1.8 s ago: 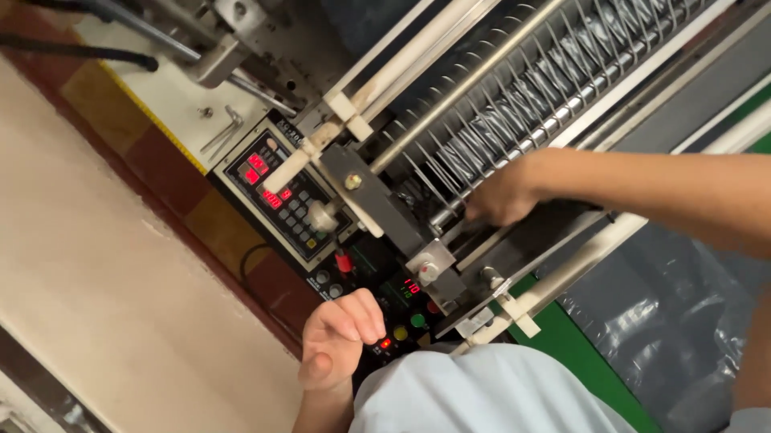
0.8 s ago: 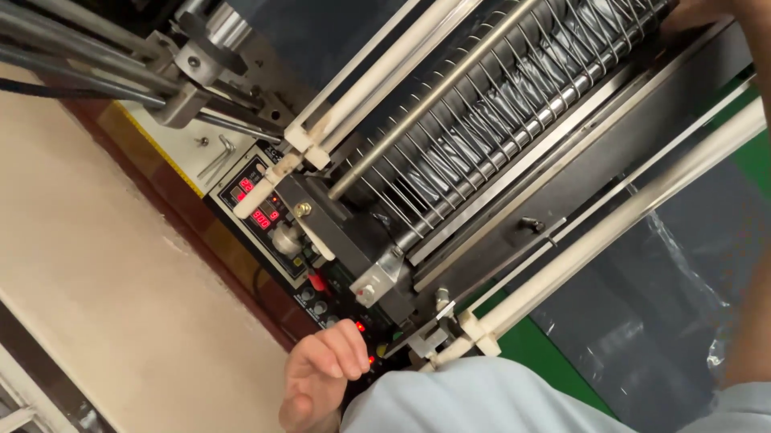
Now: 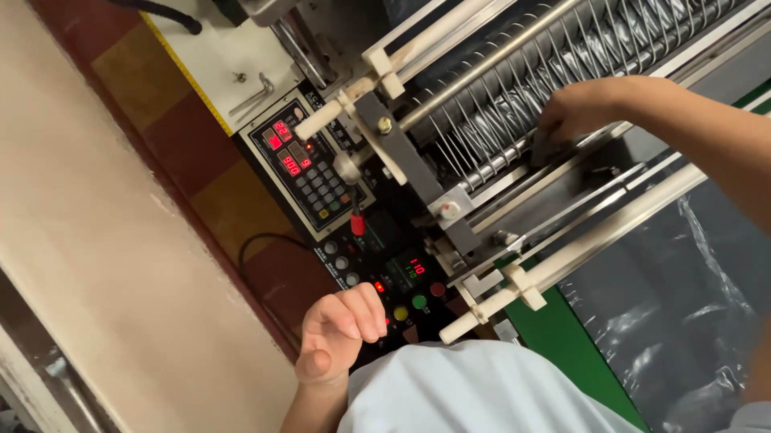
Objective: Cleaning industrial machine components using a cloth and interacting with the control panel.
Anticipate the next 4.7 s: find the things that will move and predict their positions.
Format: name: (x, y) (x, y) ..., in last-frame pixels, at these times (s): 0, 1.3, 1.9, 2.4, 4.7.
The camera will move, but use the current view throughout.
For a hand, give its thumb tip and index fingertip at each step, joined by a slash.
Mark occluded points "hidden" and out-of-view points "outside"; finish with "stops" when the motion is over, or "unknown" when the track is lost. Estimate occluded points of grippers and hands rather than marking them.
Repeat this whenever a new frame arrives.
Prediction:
grey-green cleaning cloth: (546, 147) (535, 149) (560, 90) (436, 248) (510, 169)
left hand: (323, 358)/(354, 337) (331, 343)/(361, 326) (427, 272)/(429, 248) (394, 284)/(396, 257) (481, 189)/(473, 181)
right hand: (547, 146)/(542, 156) (547, 159)/(535, 155) (572, 92)/(559, 68) (450, 254)/(468, 223) (433, 413)/(439, 396)

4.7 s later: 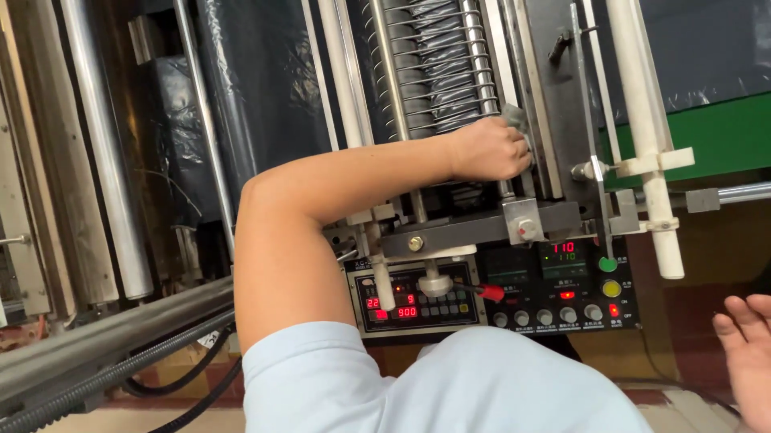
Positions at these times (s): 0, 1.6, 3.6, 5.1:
grey-green cleaning cloth: (514, 119) (507, 88) hidden (517, 152)
left hand: (521, 155)/(509, 160) (501, 174)/(526, 133) (488, 13)/outside (500, 198)/(522, 181)
right hand: outside/(762, 299) (770, 284)/(748, 246) (750, 277)/(741, 246) (722, 293)/(714, 284)

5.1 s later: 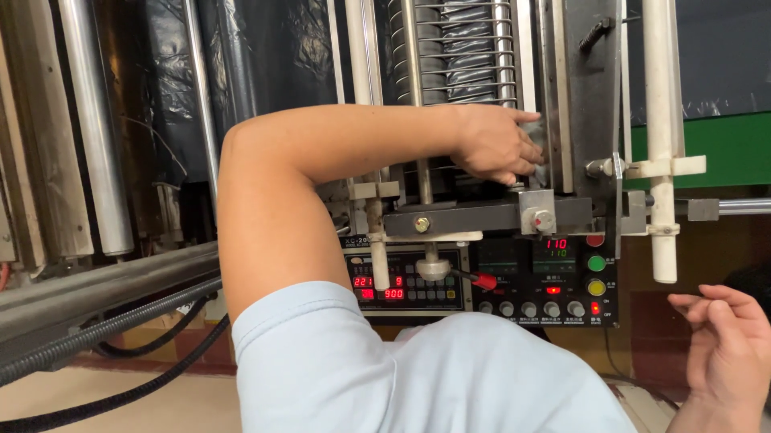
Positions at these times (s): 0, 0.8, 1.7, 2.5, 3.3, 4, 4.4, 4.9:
grey-green cleaning cloth: (536, 144) (568, 126) outside outside outside outside outside outside
left hand: (514, 189)/(536, 174) (592, 133)/(569, 158) outside outside outside outside outside outside
right hand: (713, 301)/(707, 293) (747, 317)/(754, 291) outside outside outside outside outside outside

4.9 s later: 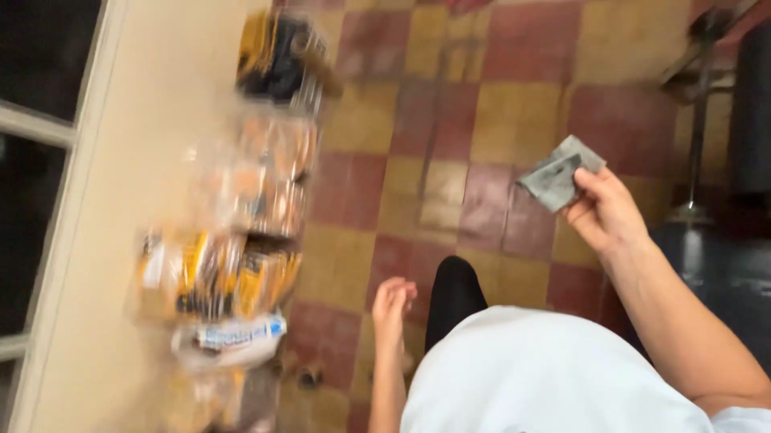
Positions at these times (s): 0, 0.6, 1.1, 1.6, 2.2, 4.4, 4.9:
grey-green cleaning cloth: (560, 173) outside outside outside outside hidden hidden
left hand: (402, 289)/(403, 283) outside outside outside outside unknown
right hand: (575, 174)/(574, 157) outside outside outside outside unknown

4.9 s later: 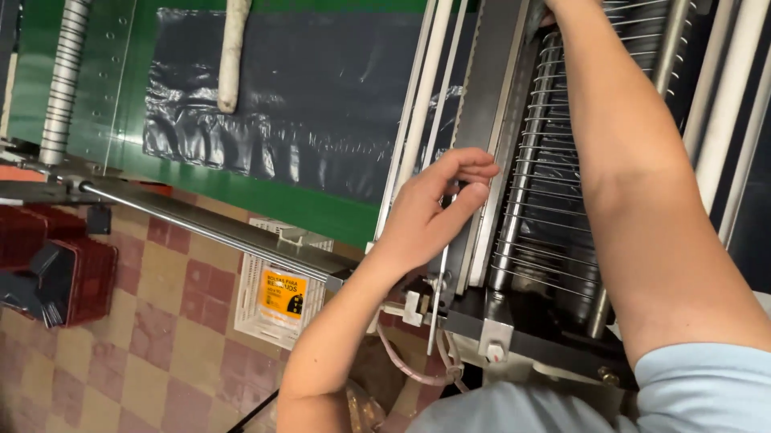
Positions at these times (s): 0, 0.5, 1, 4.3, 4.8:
left hand: (487, 183)/(493, 159) (494, 123)/(506, 101) (490, 247)/(506, 200) (512, 255)/(505, 233) (510, 262)/(504, 238)

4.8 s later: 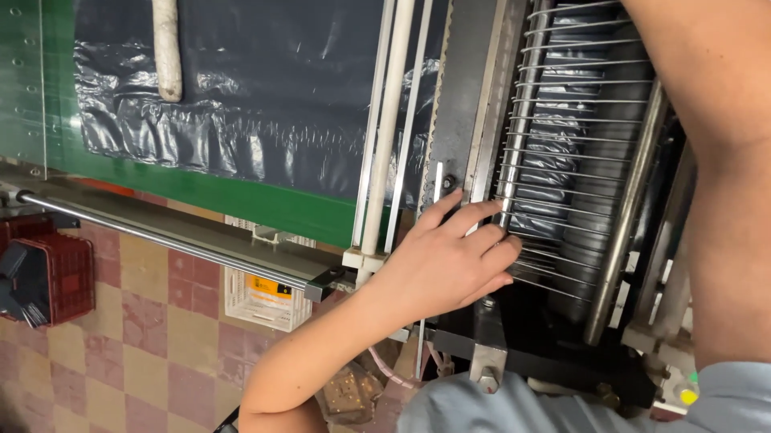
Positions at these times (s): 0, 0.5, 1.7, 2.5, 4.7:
grey-green cleaning cloth: hidden (504, 79) hidden (492, 190) hidden
left hand: (517, 276)/(508, 248) (498, 275)/(499, 251) (470, 270)/(488, 256) (463, 266)/(490, 258) (466, 278)/(484, 292)

